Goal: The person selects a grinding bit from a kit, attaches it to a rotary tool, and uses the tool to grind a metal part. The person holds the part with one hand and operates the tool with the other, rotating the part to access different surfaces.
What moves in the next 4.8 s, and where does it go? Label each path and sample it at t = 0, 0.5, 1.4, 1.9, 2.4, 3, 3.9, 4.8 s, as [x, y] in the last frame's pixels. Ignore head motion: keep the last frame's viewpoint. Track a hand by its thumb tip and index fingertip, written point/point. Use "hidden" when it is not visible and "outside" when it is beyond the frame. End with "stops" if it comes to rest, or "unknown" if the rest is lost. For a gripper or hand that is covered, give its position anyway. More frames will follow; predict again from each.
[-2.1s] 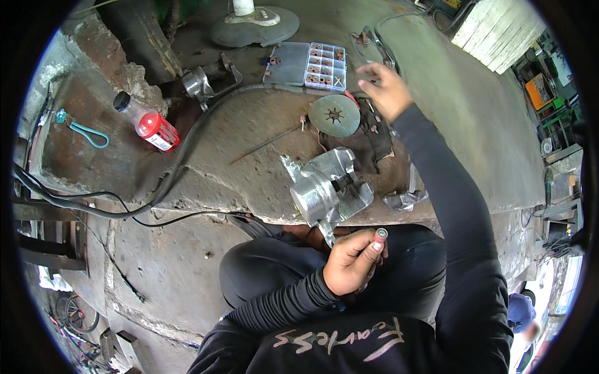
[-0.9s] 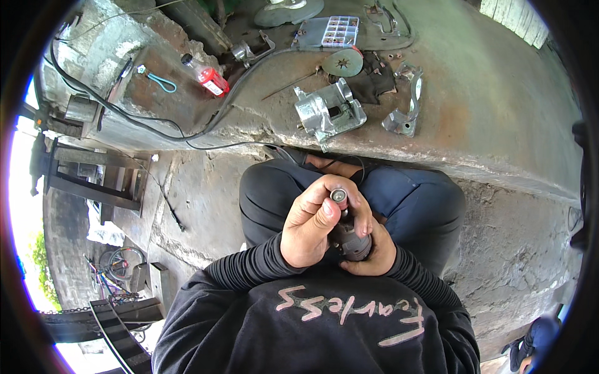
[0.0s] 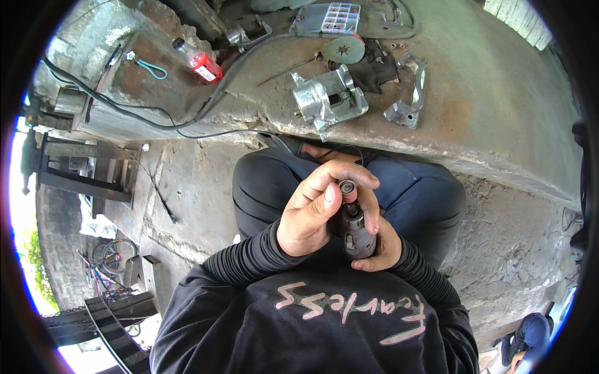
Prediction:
grey and orange rotary tool with pink bit: [358, 235] [358, 233] [369, 188] [362, 193] [394, 189] [416, 186] [409, 129] [344, 89]
left hand: [326, 190]/[369, 188] [334, 177]/[361, 186] [372, 188]/[363, 147] [362, 173]/[362, 162] [384, 174]/[394, 144] [398, 225]/[404, 167] [398, 210]/[397, 168] [386, 256]/[395, 250]
right hand: [352, 268]/[343, 220] [355, 267]/[344, 223] [371, 203]/[366, 174] [362, 214]/[365, 178] [422, 180]/[385, 170] [451, 166]/[402, 175] [411, 166]/[407, 115] [369, 60]/[319, 73]

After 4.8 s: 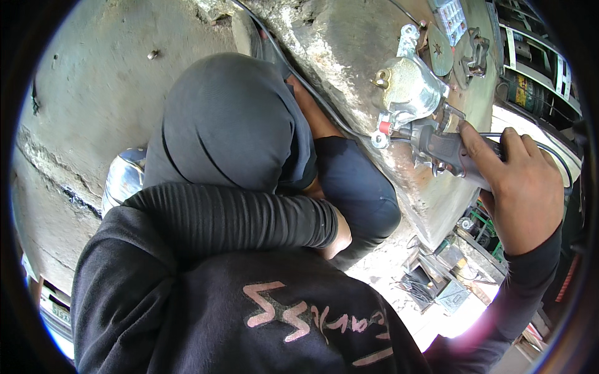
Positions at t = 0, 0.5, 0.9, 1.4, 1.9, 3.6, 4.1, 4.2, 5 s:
grey and orange rotary tool with pink bit: [461, 155] [461, 149] [464, 149] [462, 152] [461, 156] [443, 350] [443, 289] [432, 278] [366, 200]
left hand: [321, 251]/[325, 242] [324, 253]/[329, 245] [325, 254]/[329, 246] [325, 255]/[329, 247] [323, 255]/[326, 247] [282, 333]/[276, 323] [290, 270]/[287, 257] [287, 268]/[287, 255] [400, 64]/[407, 33]
right hand: [497, 185]/[473, 125] [497, 179]/[471, 115] [497, 183]/[473, 119] [497, 183]/[471, 118] [497, 180]/[472, 126] [441, 365]/[469, 339] [441, 308]/[453, 264] [434, 294]/[441, 250] [381, 209]/[356, 176]

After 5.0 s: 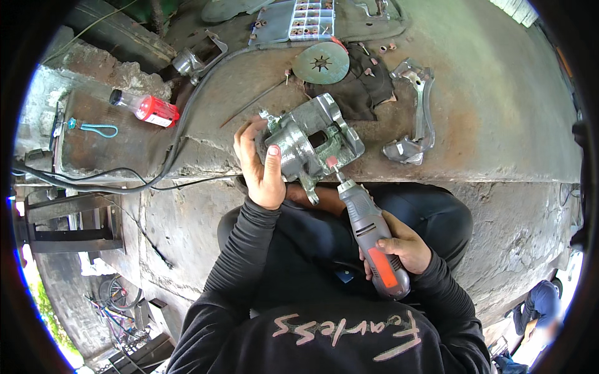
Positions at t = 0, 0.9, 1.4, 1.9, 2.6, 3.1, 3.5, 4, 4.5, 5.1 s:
grey and orange rotary tool with pink bit: [372, 237] [384, 230] [388, 233] [390, 232] [387, 222] [402, 227] [397, 210] [396, 207] [395, 210] [399, 217]
left hand: [273, 145]/[261, 121] [286, 140]/[275, 119] [286, 140]/[275, 119] unknown
right hand: [377, 241]/[362, 221] [391, 201]/[369, 215] [398, 204]/[372, 220] [401, 206]/[378, 217] [394, 193]/[371, 209] [411, 248]/[394, 206] [388, 227]/[399, 178] [389, 223]/[398, 177] [388, 226]/[394, 183] [393, 234]/[398, 189]

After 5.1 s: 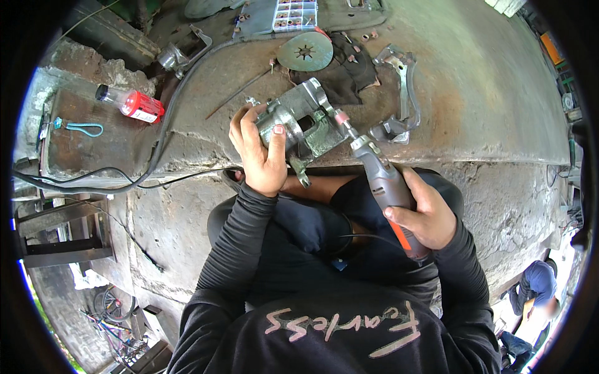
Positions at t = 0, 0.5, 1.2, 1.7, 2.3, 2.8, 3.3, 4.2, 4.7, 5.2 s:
grey and orange rotary tool with pink bit: [391, 194] [386, 193] [389, 193] [387, 191] [387, 191] [393, 190] [387, 191] [378, 209] [374, 210] [374, 214]
right hand: [387, 212]/[388, 168] [378, 209]/[383, 163] [381, 208]/[390, 162] [380, 210]/[389, 161] [378, 209]/[389, 160] [384, 205]/[392, 158] [380, 208]/[387, 158] [364, 226]/[374, 191] [360, 237]/[366, 202] [364, 244]/[364, 203]

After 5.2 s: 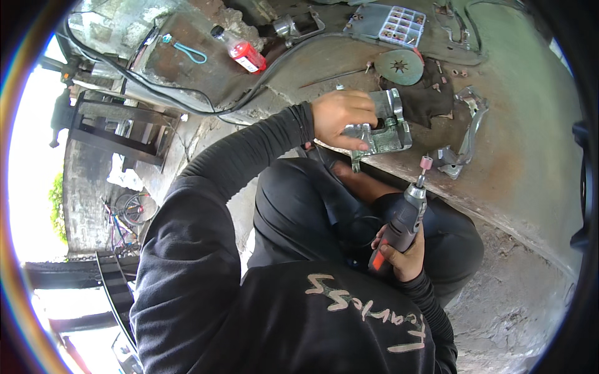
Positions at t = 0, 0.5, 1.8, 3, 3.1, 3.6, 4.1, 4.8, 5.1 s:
grey and orange rotary tool with pink bit: [401, 226] [403, 223] [385, 202] [382, 210] [383, 211] [386, 207] [386, 206] [414, 214] [411, 218]
left hand: [361, 147]/[371, 124] [358, 93]/[368, 97] [378, 100]/[381, 104] [385, 106]/[391, 113] [384, 106]/[391, 114] [381, 107]/[389, 112] [377, 104]/[383, 110] [381, 113]/[378, 104] [382, 114]/[377, 104]
right hand: [379, 247]/[397, 214] [382, 236]/[401, 213] [364, 217]/[390, 191] [364, 224]/[390, 195] [365, 225]/[390, 197] [367, 222]/[392, 194] [366, 221]/[390, 193] [416, 219]/[414, 198] [408, 222]/[412, 200]

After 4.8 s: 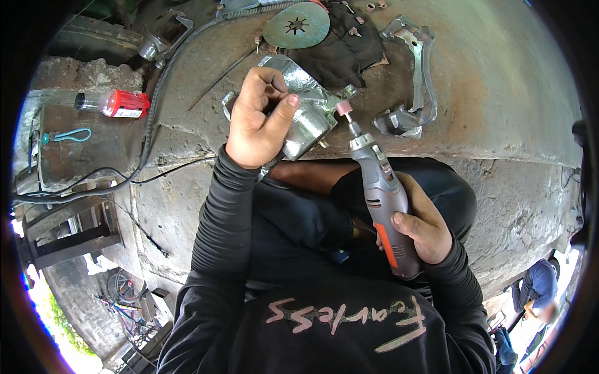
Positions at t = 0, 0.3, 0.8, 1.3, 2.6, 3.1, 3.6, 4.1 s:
grey and orange rotary tool with pink bit: [387, 205] [385, 212] [390, 207] [393, 212] [365, 214] [360, 218] [358, 223] [360, 224]
left hand: [294, 98]/[285, 88] [297, 98]/[284, 87] [298, 99]/[287, 87] [295, 93]/[283, 82] [303, 97]/[312, 84] [304, 90]/[313, 78] stops
right hand: [393, 217]/[378, 180] [384, 224]/[377, 185] [383, 224]/[390, 169] [388, 234]/[394, 177] [366, 247]/[365, 184] [362, 250]/[362, 185] [358, 256]/[363, 192] [358, 257]/[366, 192]

